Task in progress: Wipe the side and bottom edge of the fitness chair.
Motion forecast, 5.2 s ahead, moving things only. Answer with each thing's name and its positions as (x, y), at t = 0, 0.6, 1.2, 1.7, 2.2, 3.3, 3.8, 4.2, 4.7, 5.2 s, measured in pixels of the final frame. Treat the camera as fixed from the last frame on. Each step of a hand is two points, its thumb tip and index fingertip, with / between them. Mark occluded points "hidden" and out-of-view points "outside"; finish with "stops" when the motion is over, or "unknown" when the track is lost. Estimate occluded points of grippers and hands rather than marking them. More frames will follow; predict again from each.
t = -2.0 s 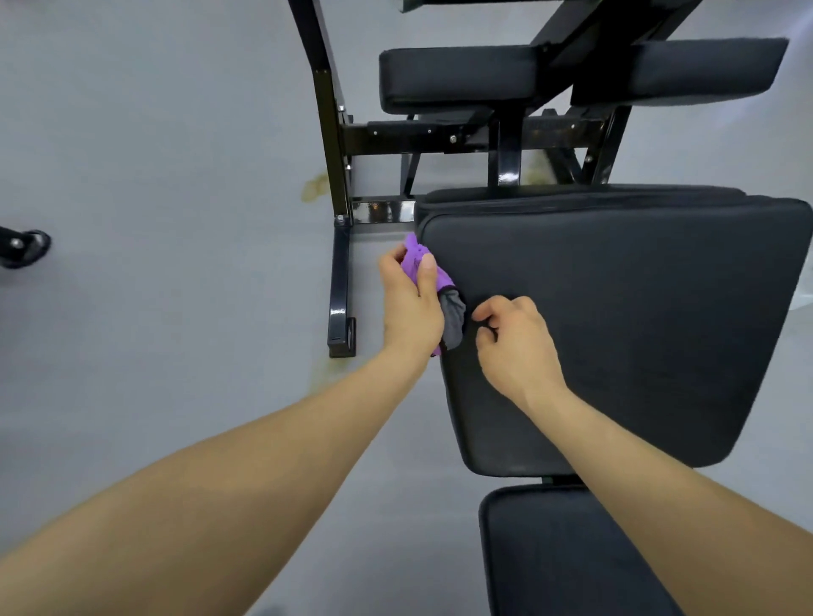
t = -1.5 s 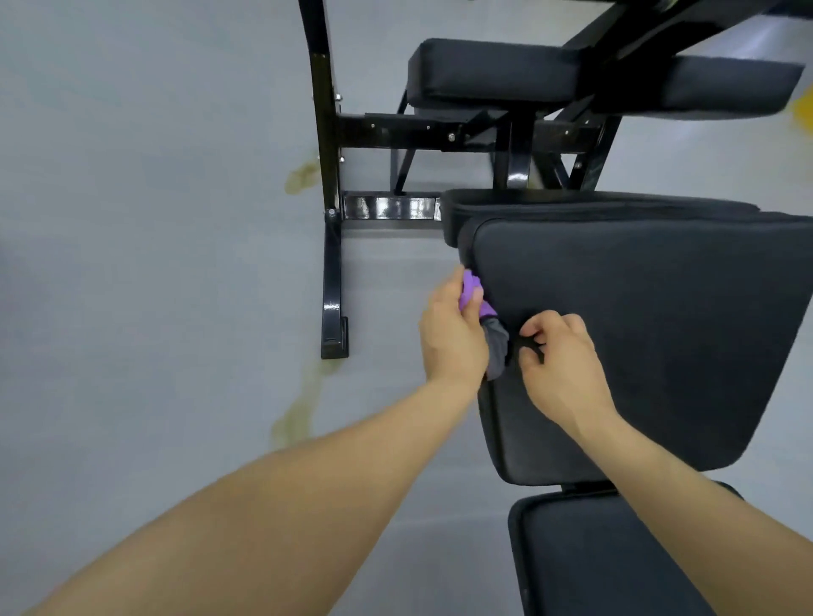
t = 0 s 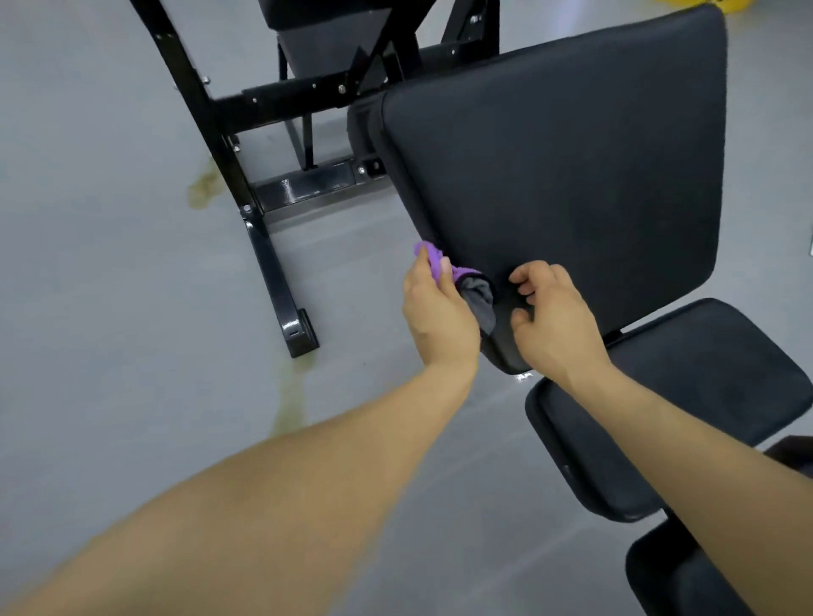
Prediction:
purple and grey cleaning cloth: (460, 285) (498, 423) (393, 261) (439, 293) (508, 411) (545, 452) (575, 525) (550, 479) (555, 486) (549, 474)
left hand: (437, 261)/(425, 247) (475, 369)/(491, 375) (362, 278)/(382, 251) (395, 293)/(411, 261) (444, 375)/(460, 347) (500, 400)/(551, 384) (523, 389)/(556, 387) stops
right hand: (525, 309)/(513, 276) (534, 400)/(524, 372) (418, 284)/(401, 230) (476, 338)/(461, 300) (530, 475)/(521, 429) (559, 484)/(550, 458) (585, 553)/(583, 514) (564, 505)/(563, 470) (570, 516)/(568, 467) (560, 504)/(555, 457)

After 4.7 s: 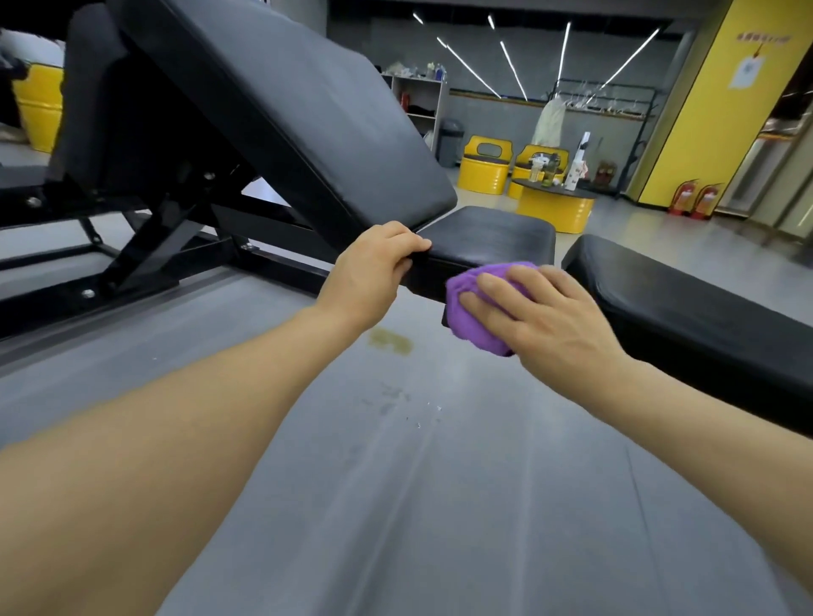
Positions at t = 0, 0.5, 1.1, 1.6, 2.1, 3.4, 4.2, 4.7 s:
purple and grey cleaning cloth: (483, 306) (471, 304) (497, 314) (553, 333) (733, 407) (680, 369) outside (810, 430)
left hand: (400, 257)/(423, 242) (404, 257)/(424, 242) (416, 252)/(425, 239) (468, 293)/(469, 261) (590, 382)/(619, 316) (594, 355)/(609, 309) (691, 394)/(731, 350) (737, 415)/(788, 380)
right hand: (513, 304)/(479, 287) (499, 308)/(464, 293) (533, 316)/(497, 293) (594, 331)/(564, 315) (812, 417)/(748, 380) (726, 398)/(708, 358) outside outside

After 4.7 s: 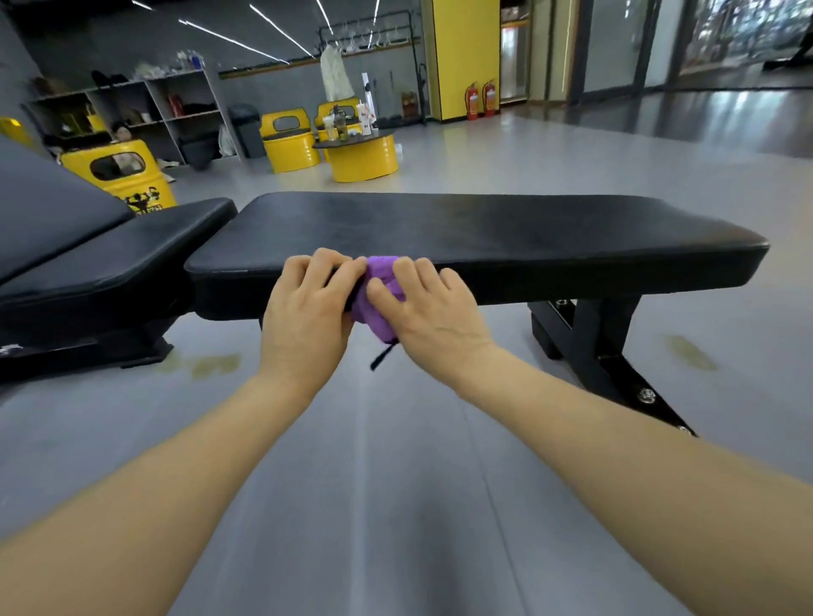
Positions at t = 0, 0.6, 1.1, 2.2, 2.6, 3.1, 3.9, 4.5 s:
purple and grey cleaning cloth: (379, 295) (446, 279) (459, 272) (578, 265) (615, 273) (646, 267) (707, 272) (720, 260)
left hand: (346, 307)/(354, 264) (345, 315)/(352, 262) (378, 320)/(375, 260) (450, 306)/(469, 261) (502, 297)/(527, 251) (546, 293)/(583, 248) (601, 288)/(650, 254) (618, 289)/(659, 247)
right hand: (408, 292)/(389, 273) (466, 295)/(456, 267) (473, 295)/(474, 250) (554, 309)/(590, 255) (623, 314)/(642, 250) (654, 297)/(682, 242) (703, 303)/(760, 248) (725, 246)/(751, 248)

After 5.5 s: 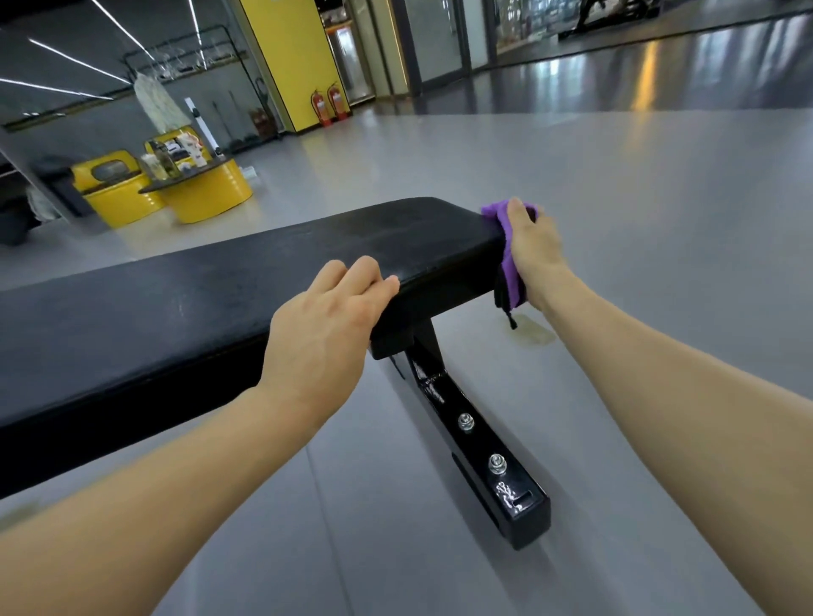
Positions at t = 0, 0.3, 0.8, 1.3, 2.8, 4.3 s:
purple and grey cleaning cloth: (509, 251) (520, 287) (487, 235) outside hidden hidden
left hand: (349, 339)/(384, 289) (340, 344)/(379, 292) (305, 295)/(301, 247) unknown
right hand: (513, 205)/(491, 212) (521, 237)/(510, 255) (449, 170)/(465, 199) outside unknown

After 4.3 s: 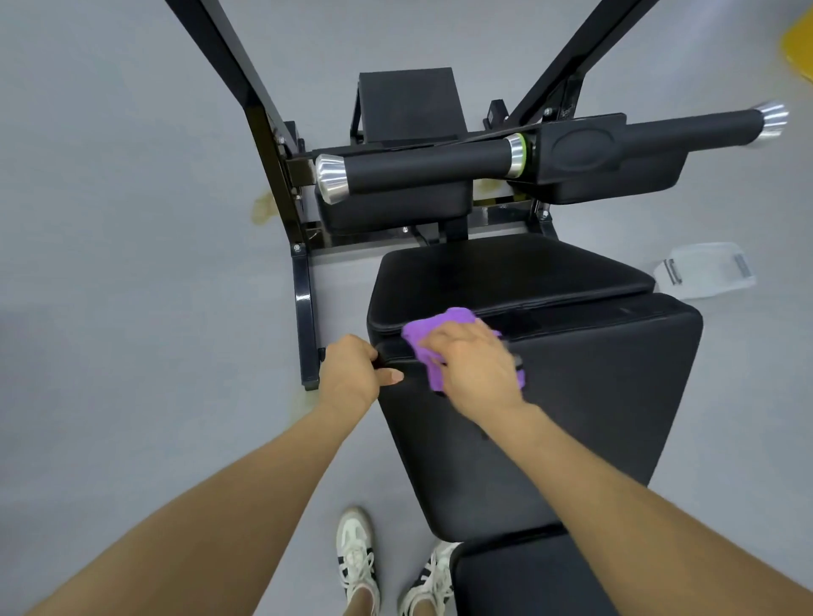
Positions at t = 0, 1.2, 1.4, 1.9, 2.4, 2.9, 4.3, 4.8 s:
purple and grey cleaning cloth: (451, 343) (508, 324) (571, 314) (643, 300) (652, 292) (651, 294) (602, 305) (634, 294)
left hand: (401, 370)/(379, 373) (411, 353)/(396, 338) (492, 337)/(481, 302) (529, 350)/(520, 308) (525, 345)/(516, 309) (525, 343)/(516, 310) (527, 334)/(512, 310) (530, 329)/(518, 310)
right hand: (446, 358)/(428, 347) (504, 331)/(489, 314) (556, 321)/(548, 318) (626, 318)/(608, 309) (649, 296)/(646, 286) (647, 314)/(648, 303) (606, 317)/(594, 307) (646, 298)/(641, 293)

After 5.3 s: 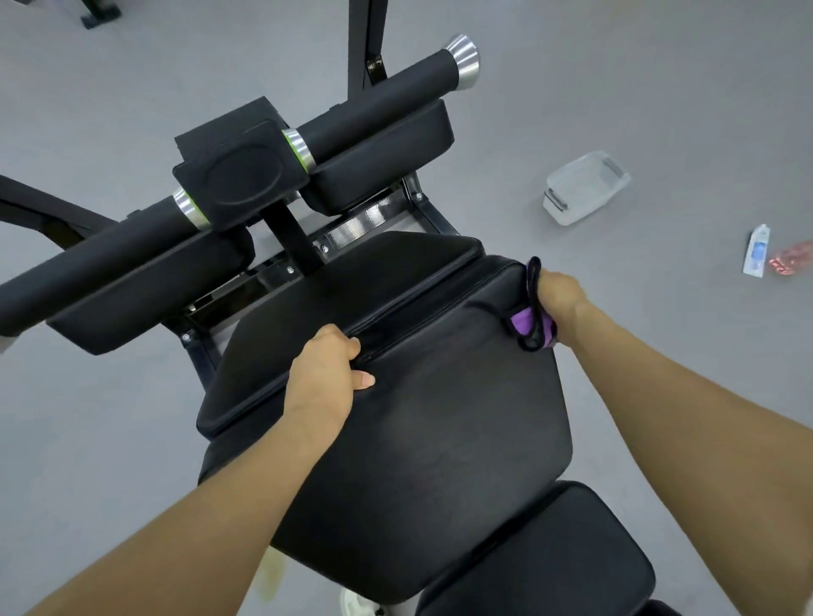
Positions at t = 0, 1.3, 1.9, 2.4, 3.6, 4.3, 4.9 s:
purple and grey cleaning cloth: (532, 312) (235, 456) outside hidden hidden hidden hidden
left hand: (355, 358)/(347, 344) (154, 523)/(152, 481) outside unknown
right hand: (526, 268)/(518, 287) (196, 493)/(180, 488) outside unknown

